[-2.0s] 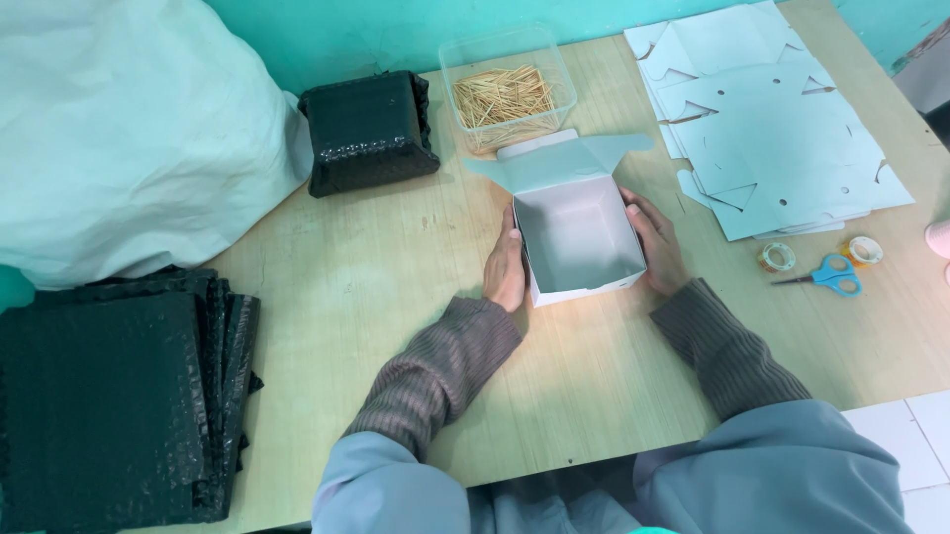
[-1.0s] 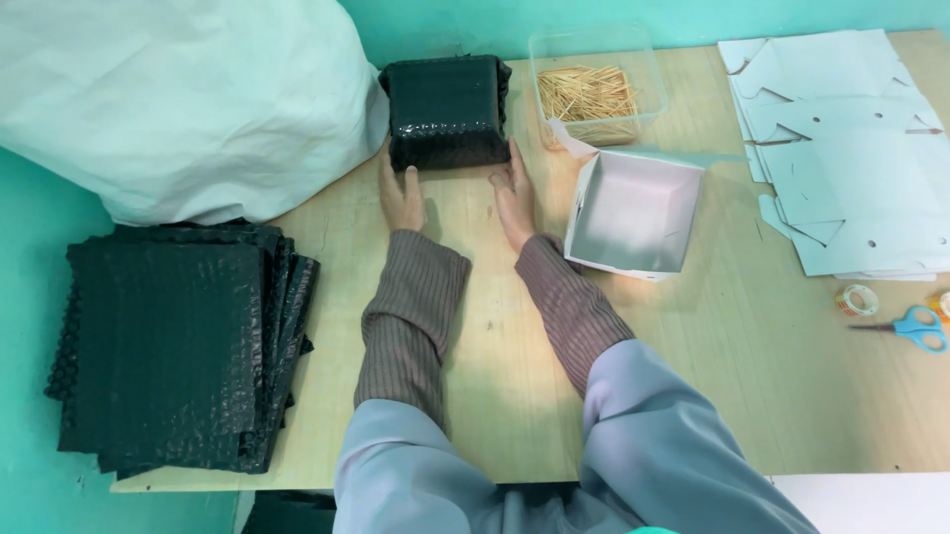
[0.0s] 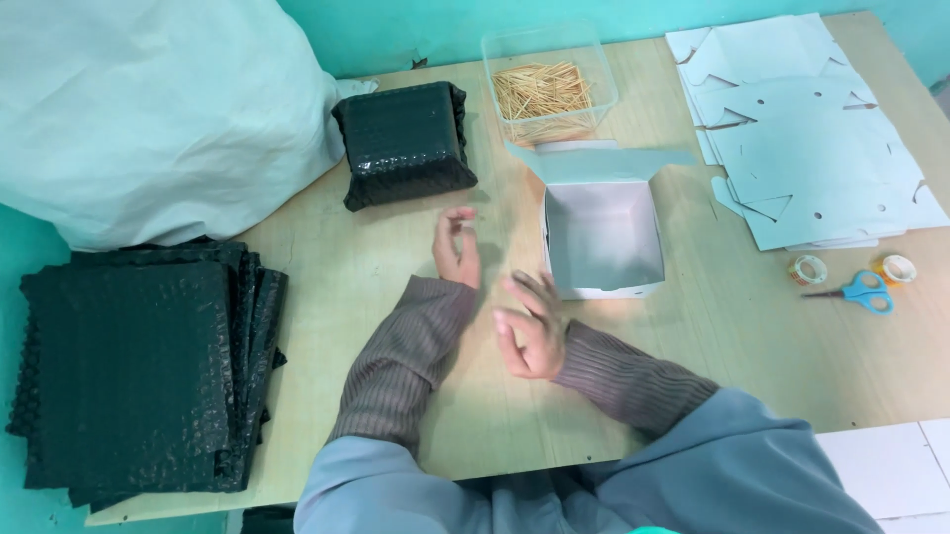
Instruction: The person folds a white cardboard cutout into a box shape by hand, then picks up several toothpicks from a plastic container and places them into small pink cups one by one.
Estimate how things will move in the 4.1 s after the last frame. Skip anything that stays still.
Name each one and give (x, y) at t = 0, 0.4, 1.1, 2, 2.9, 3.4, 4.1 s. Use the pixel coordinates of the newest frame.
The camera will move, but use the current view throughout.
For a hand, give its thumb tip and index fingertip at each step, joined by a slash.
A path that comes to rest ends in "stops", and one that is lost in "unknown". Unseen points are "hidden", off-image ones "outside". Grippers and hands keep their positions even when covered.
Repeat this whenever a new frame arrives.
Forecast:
white cardboard box: (601, 230) (632, 217) (601, 237) (584, 279) (573, 265) (394, 100) (374, 98)
left hand: (464, 222)/(467, 211) (529, 190)/(528, 180) (542, 223)/(524, 165) (543, 207)/(522, 198) (508, 303)/(502, 244) (310, 127)/(327, 93) (316, 144)/(321, 139)
right hand: (502, 320)/(499, 303) (696, 183)/(694, 175) (643, 191)/(659, 155) (621, 218)/(606, 207) (636, 300)/(627, 244) (457, 116)/(454, 74) (434, 120)/(432, 91)

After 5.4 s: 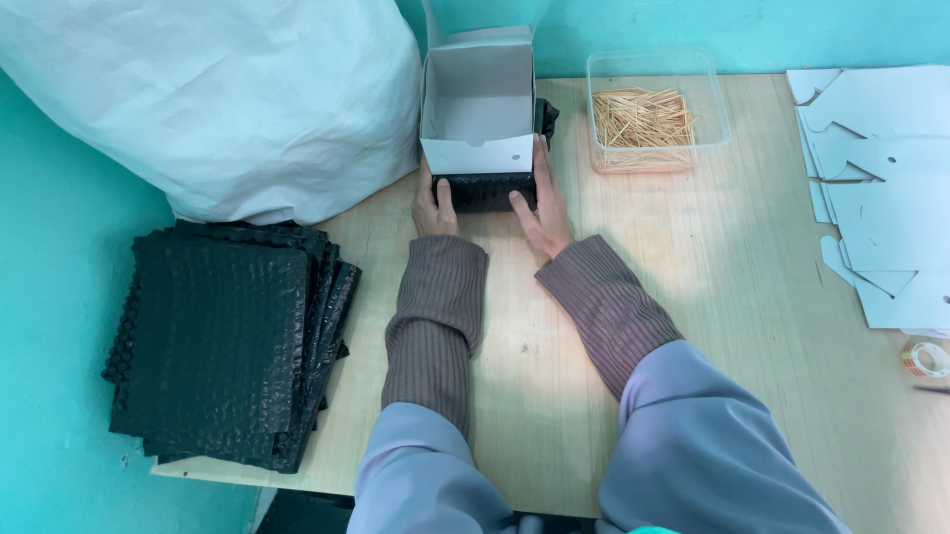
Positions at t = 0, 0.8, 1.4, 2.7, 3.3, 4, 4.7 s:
black wrapped package: (488, 187) (510, 185) stops
clear plastic toothpick container: (653, 111) (653, 111) (653, 111) (651, 238) (672, 246) stops
left hand: (441, 176)/(422, 149) (472, 231)/(450, 223) (624, 186)/(595, 148) (582, 337)/(568, 283) (653, 364)/(653, 336) outside outside
right hand: (512, 187)/(534, 138) (584, 199)/(618, 162) (706, 167)/(729, 144) (704, 315)/(709, 288) (724, 337)/(743, 296) outside outside

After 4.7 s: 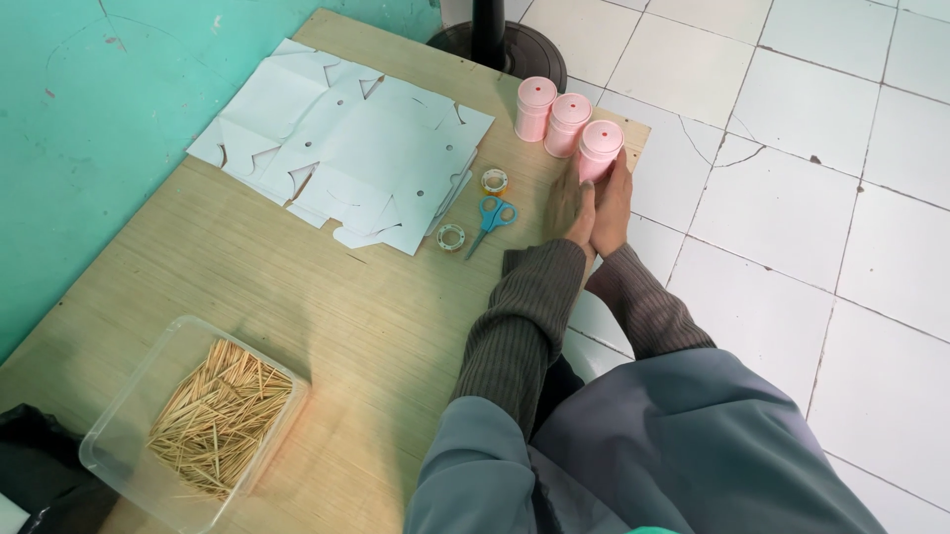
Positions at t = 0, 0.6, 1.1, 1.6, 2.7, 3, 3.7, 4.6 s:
small pink cup: (595, 160) (498, 282) (377, 421) (322, 485) (315, 501) (324, 474) (297, 473) (297, 473)
round pink lid: (603, 136) (497, 264) (371, 411) (306, 480) (338, 366) (335, 308) (306, 340) (306, 340)
left hand: (592, 183)/(583, 154) (505, 299)/(471, 262) (394, 437)/(346, 415) (346, 477)/(294, 469) (339, 501)/(309, 485) (352, 478)/(300, 462) (213, 485)/(206, 472) (220, 429)/(152, 406)
right hand: (573, 186)/(623, 145) (501, 306)/(507, 256) (402, 439)/(368, 399) (342, 478)/(288, 434) (349, 355)/(328, 345) (333, 277)/(324, 288) (243, 399)/(227, 394) (224, 406)/(230, 404)

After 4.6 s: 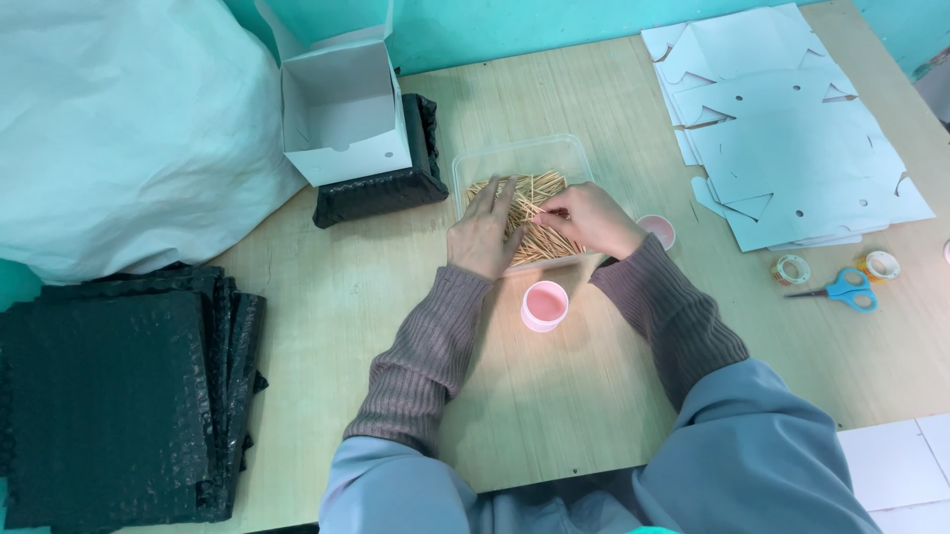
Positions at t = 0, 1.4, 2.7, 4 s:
small bunch of toothpicks: (536, 215) (525, 190) (536, 207) (541, 296)
left hand: (523, 230)/(513, 177) (520, 204)/(525, 189) (548, 228)/(547, 220) (509, 224)/(513, 197)
right hand: (540, 219)/(538, 222) (528, 202)/(519, 196) (537, 214)/(532, 204) (528, 226)/(525, 219)

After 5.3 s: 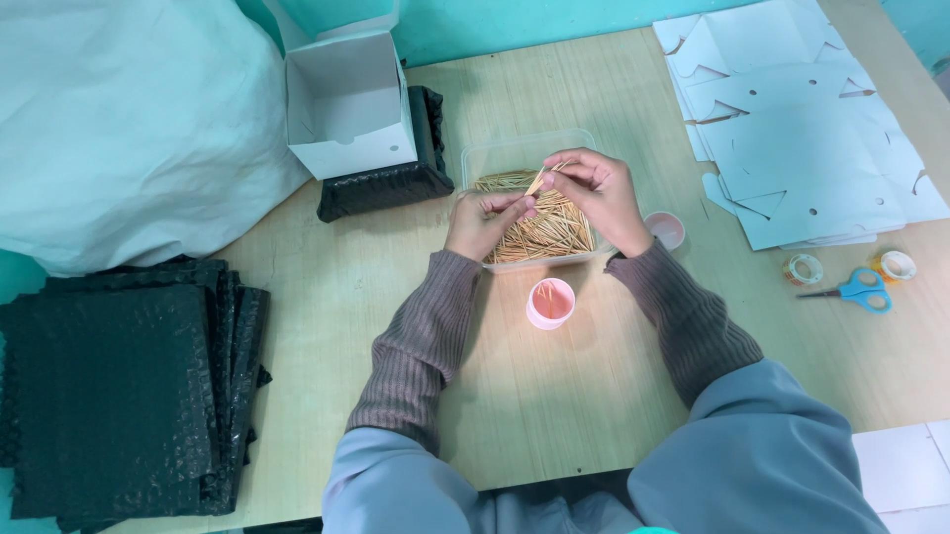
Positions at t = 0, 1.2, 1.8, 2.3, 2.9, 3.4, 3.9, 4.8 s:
small bunch of toothpicks: (540, 179) (563, 261) hidden hidden hidden hidden hidden hidden
small bunch of toothpicks: hidden hidden hidden hidden (543, 167) (548, 164) (540, 165) (548, 299)
left hand: (533, 203)/(534, 192) (564, 280)/(569, 275) (546, 287)/(543, 271) (515, 239)/(514, 230) (557, 209)/(554, 180) (546, 197)/(556, 185) (540, 190)/(545, 182) (555, 309)/(555, 307)
right hand: (547, 178)/(544, 159) (559, 261)/(551, 237) (566, 262)/(556, 240) (547, 225)/(543, 224) (537, 186)/(534, 179) (544, 182)/(534, 177) (553, 179)/(553, 139) (554, 298)/(539, 284)

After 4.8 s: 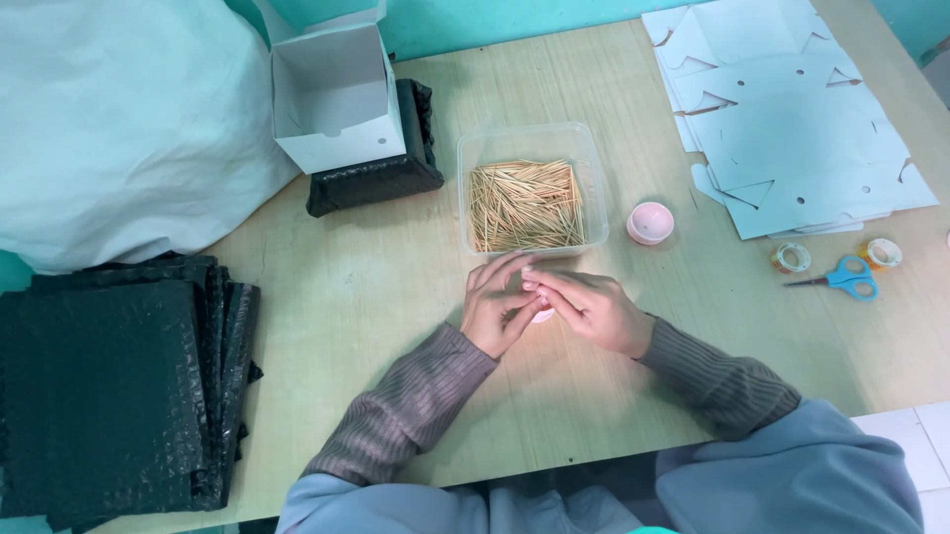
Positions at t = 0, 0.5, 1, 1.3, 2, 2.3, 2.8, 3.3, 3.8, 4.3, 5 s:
small bunch of toothpicks: hidden hidden hidden (530, 191) (539, 186) (539, 188) (544, 181) (539, 185) (544, 197) (541, 290) hidden
left hand: (545, 300)/(545, 298) (542, 281)/(544, 249) (521, 217)/(518, 197) (523, 210)/(480, 144) (540, 209)/(545, 203) (539, 212)/(543, 203) (548, 209)/(537, 167) (537, 206)/(540, 196) (548, 220)/(548, 204) (541, 301)/(542, 296) (520, 221)/(516, 197)
right hand: (543, 288)/(528, 274) (552, 255)/(540, 232) (536, 226)/(536, 219) (532, 199)/(527, 183) (540, 179)/(534, 165) (539, 180)/(536, 168) (541, 173)/(540, 164) (539, 183)/(531, 167) (548, 199)/(532, 162) (544, 290)/(531, 275) (533, 224)/(541, 223)

